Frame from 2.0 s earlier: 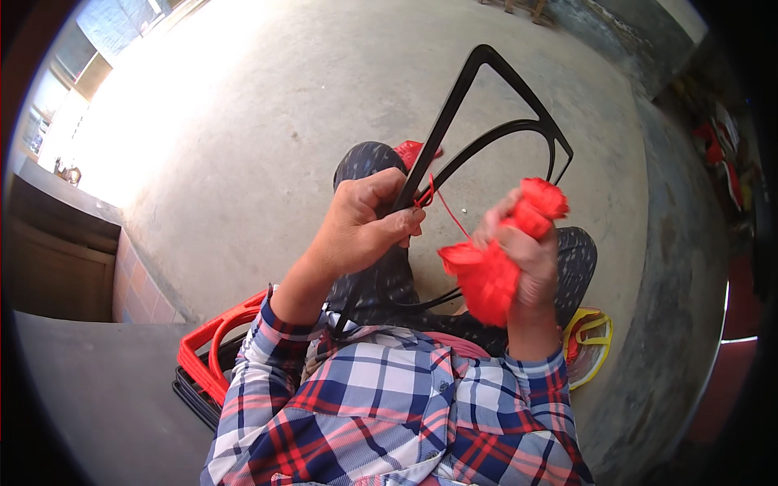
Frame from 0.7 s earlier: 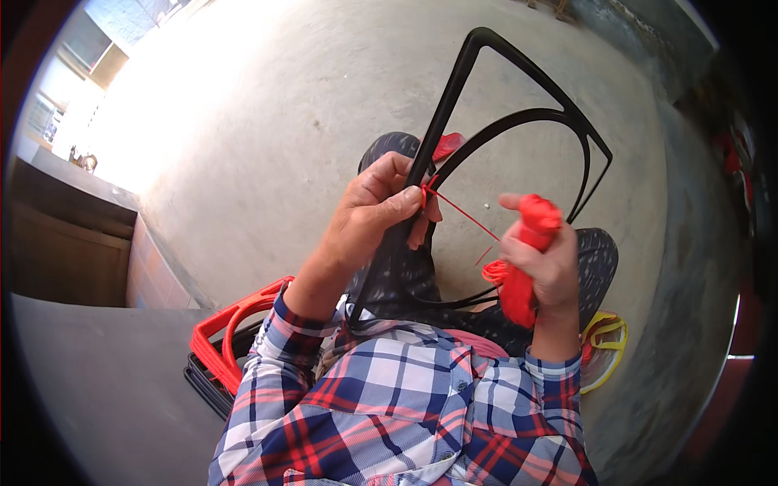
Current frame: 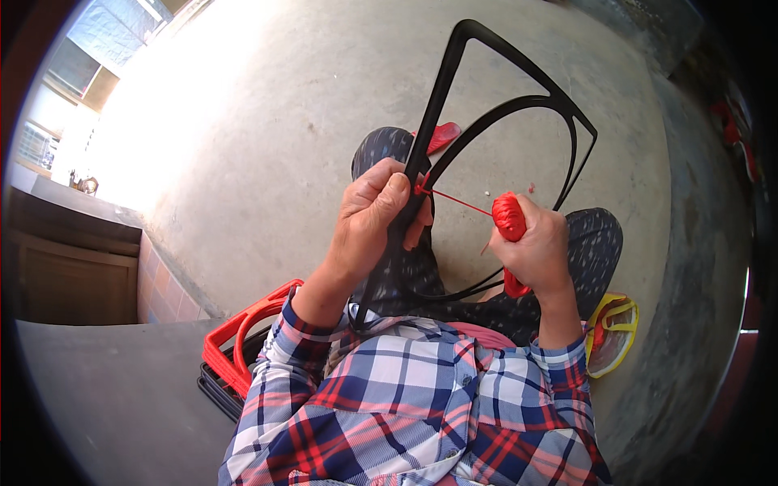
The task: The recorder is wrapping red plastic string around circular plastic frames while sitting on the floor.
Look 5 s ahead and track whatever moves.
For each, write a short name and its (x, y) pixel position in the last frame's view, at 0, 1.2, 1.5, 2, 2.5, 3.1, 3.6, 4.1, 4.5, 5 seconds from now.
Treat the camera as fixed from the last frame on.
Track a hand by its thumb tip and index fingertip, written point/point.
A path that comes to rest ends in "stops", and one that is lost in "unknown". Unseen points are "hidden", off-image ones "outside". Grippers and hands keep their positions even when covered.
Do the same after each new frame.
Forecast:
black plastic frame with inner ring: (474, 176) (470, 168) (481, 177) (516, 186) (476, 174) (472, 176) (498, 186) (514, 194) (496, 180) (499, 181)
bundle of red plastic string: (511, 237) (503, 192) (496, 163) (507, 209) (576, 223) (519, 192) (484, 180) (536, 108) (547, 217) (526, 207)
left hand: (400, 171)/(421, 183) (414, 188)/(416, 193) (445, 202)/(453, 191) (455, 226)/(461, 209) (430, 195)/(432, 199) (419, 183)/(425, 185) (450, 205)/(475, 175) (459, 218)/(451, 217) (454, 195)/(452, 205) (457, 213)/(445, 210)
right hand: (500, 227)/(508, 218) (546, 168)/(516, 143) (523, 121)/(514, 106) (531, 137)/(491, 127) (645, 207)/(606, 188) (539, 185)/(525, 134) (588, 146)/(573, 139) (574, 137)/(554, 125) (558, 194)/(555, 170) (501, 186)/(517, 176)

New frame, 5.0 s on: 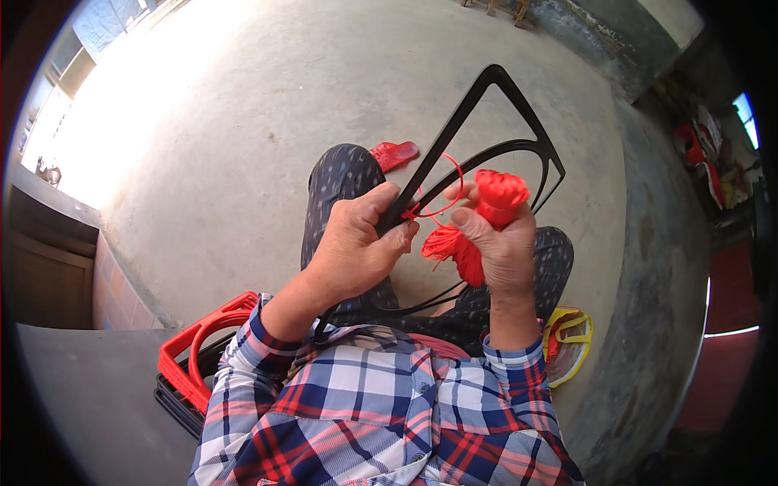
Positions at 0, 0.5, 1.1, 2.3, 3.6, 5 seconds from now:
black plastic frame with inner ring: (456, 200) (460, 204) (400, 196) (453, 208) (460, 213) (447, 206)
bundle of red plastic string: (480, 225) (478, 222) (593, 278) (447, 216) (468, 208) (475, 224)
left hand: (414, 229)/(403, 226) (427, 218)/(420, 217) (338, 178)/(342, 178) (418, 187)/(424, 222) (421, 191)/(424, 224) (405, 210)/(404, 203)
right hand: (458, 204)/(473, 196) (436, 225)/(451, 203) (621, 255)/(617, 263) (435, 222)/(446, 202) (451, 207)/(461, 194) (494, 213)/(491, 162)

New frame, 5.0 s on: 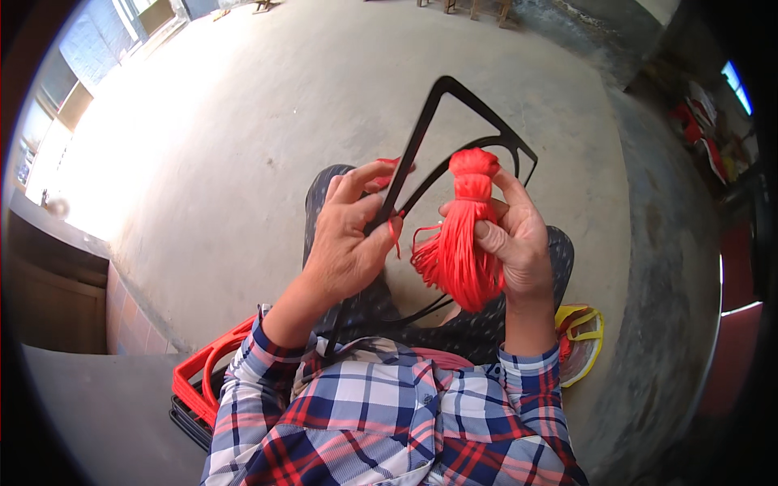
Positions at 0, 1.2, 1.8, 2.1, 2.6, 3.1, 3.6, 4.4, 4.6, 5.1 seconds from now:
black plastic frame with inner ring: (438, 216) (495, 242) (457, 218) (429, 206) (428, 198) (463, 228) (495, 240) (451, 211) (454, 215) (438, 213)
bundle of red plastic string: (466, 231) (434, 220) (550, 230) (640, 302) (512, 220) (415, 209) (492, 198) (470, 246) (472, 244) (561, 259)
left hand: (396, 223)/(396, 217) (409, 248)/(413, 228) (361, 193)/(370, 187) (326, 173)/(336, 181) (331, 170)/(337, 169) (378, 216)/(389, 192) (440, 265)/(455, 236) (407, 223)/(408, 231) (415, 236)/(407, 238) (393, 215)/(394, 228)
right hand: (482, 218)/(477, 168) (477, 165)/(457, 169) (583, 205)/(566, 191) (668, 273)/(660, 268) (533, 220)/(523, 188) (471, 174)/(448, 174) (510, 173)/(478, 157) (446, 221)/(466, 192) (444, 219)/(464, 205) (609, 219)/(592, 210)

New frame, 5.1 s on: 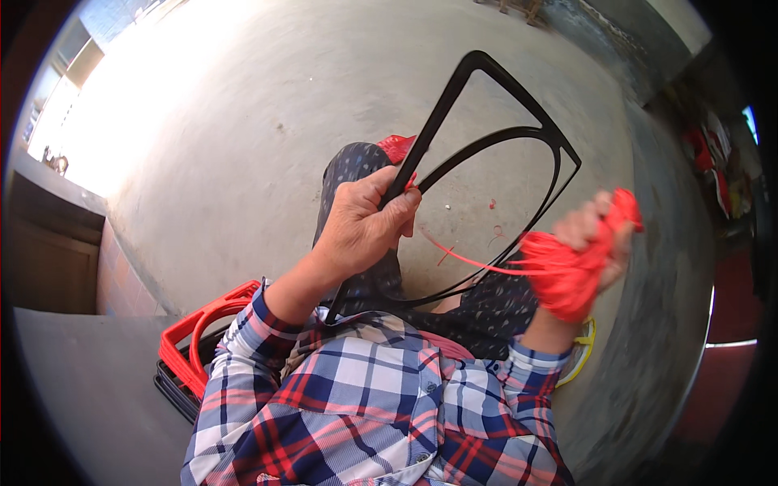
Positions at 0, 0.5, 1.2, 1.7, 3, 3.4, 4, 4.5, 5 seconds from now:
black plastic frame with inner ring: (462, 194) (443, 182) (486, 206) (492, 223) (481, 203) (479, 201) (453, 185) (475, 205) (495, 209)
bundle of red plastic string: (577, 258) (556, 239) (476, 216) (488, 226) (489, 218) (510, 227) (553, 228) (481, 199) (483, 202)
left hand: (417, 190)/(414, 204) (396, 184)/(397, 184) (439, 239)/(454, 219) (458, 257)/(440, 236) (444, 222)/(429, 222) (448, 211)/(436, 211) (406, 183)/(406, 179) (438, 222)/(437, 216) (446, 249)/(451, 219)
right hand: (628, 226)/(613, 214) (588, 232)/(576, 208) (530, 183)/(503, 175) (527, 154)/(486, 149) (461, 204)/(479, 196) (468, 225)/(485, 210) (589, 219)/(578, 206) (502, 170)/(498, 152) (521, 141)/(490, 132)

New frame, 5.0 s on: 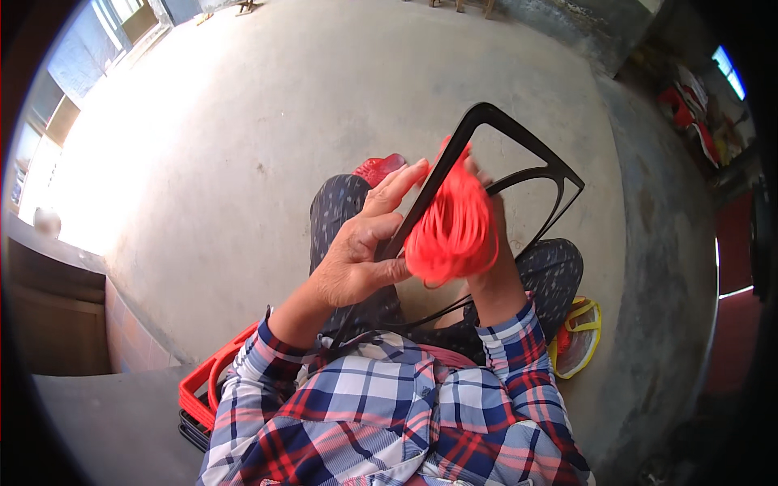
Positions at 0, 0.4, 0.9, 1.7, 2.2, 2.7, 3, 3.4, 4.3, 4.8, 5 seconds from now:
black plastic frame with inner ring: (459, 228) (438, 217) (442, 218) (422, 214) (439, 210) (453, 232) (456, 229) (430, 214) (421, 215) (449, 223) (465, 227)
bundle of red plastic string: (452, 221) (511, 226) (458, 232) (573, 242) (439, 211) (454, 238) (462, 166) (495, 296) (530, 262) (449, 223) (436, 225)
left hand: (421, 273)/(422, 244) (404, 237)/(403, 232) (412, 236)/(401, 236) (382, 215)/(383, 213) (396, 237)/(394, 225) (419, 266)/(437, 235) (422, 266)/(416, 247) (399, 229)/(398, 219) (387, 224)/(380, 217) (415, 244)/(413, 237) (421, 253)/(428, 233)
right hand: (479, 159)/(448, 156) (554, 205)/(524, 189) (431, 223)/(442, 217) (614, 220)/(591, 216) (450, 194)/(451, 156) (483, 199)/(453, 187) (516, 173)/(492, 163) (547, 289)/(494, 270) (556, 221)/(531, 213) (459, 190)/(461, 174) (494, 198)/(467, 194)

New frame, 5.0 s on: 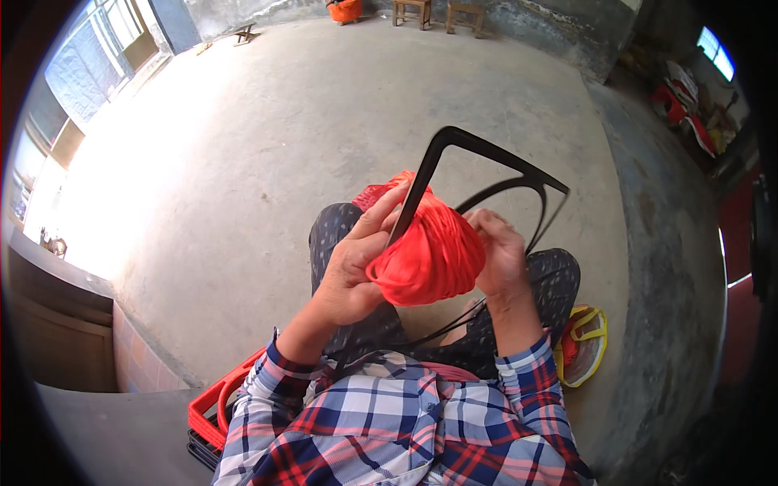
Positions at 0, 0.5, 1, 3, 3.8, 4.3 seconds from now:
black plastic frame with inner ring: (452, 243) (452, 244) (425, 234) (433, 240) (463, 258) (434, 236)
bundle of red plastic string: (425, 243) (464, 214) (520, 286) (509, 246) (476, 254) (511, 301)
left hand: (412, 271)/(417, 251) (416, 279)/(404, 265) (392, 244)/(383, 231) (407, 249)/(404, 244) (423, 294)/(436, 274) (407, 250)/(409, 231)
right hand: (481, 212)/(454, 211) (511, 205)/(492, 193) (586, 269)/(547, 256) (549, 222)/(524, 221) (486, 203)/(452, 195) (550, 277)/(508, 261)

